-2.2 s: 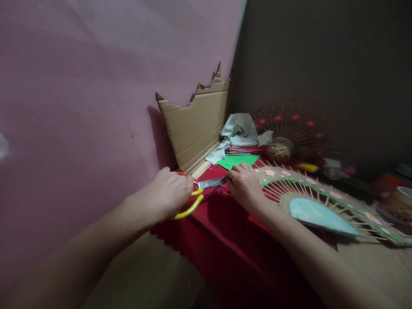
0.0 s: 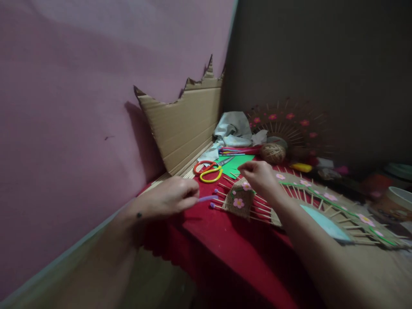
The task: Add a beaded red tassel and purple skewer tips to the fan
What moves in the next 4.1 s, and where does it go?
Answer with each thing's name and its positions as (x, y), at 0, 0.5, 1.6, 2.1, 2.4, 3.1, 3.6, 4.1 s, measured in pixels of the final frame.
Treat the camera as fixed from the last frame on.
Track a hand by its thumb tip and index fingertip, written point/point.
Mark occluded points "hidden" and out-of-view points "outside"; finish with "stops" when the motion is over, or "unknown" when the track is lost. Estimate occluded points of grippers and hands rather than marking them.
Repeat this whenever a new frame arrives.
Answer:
purple pipe cleaner: (205, 199) (235, 155) hidden hidden hidden hidden hidden hidden
left hand: (198, 198)/(193, 205) (233, 163)/(233, 164) (233, 165)/(231, 164) (231, 168)/(230, 167) (229, 170)/(227, 171) (233, 165)/(229, 168) (230, 171)/(229, 174) (230, 168)/(228, 170)
right hand: (242, 171)/(236, 171) (232, 177)/(230, 181) (238, 165)/(232, 161) (237, 165)/(229, 165) (234, 166)/(229, 169) (234, 169)/(231, 173) (235, 167)/(233, 173) (234, 170)/(231, 174)

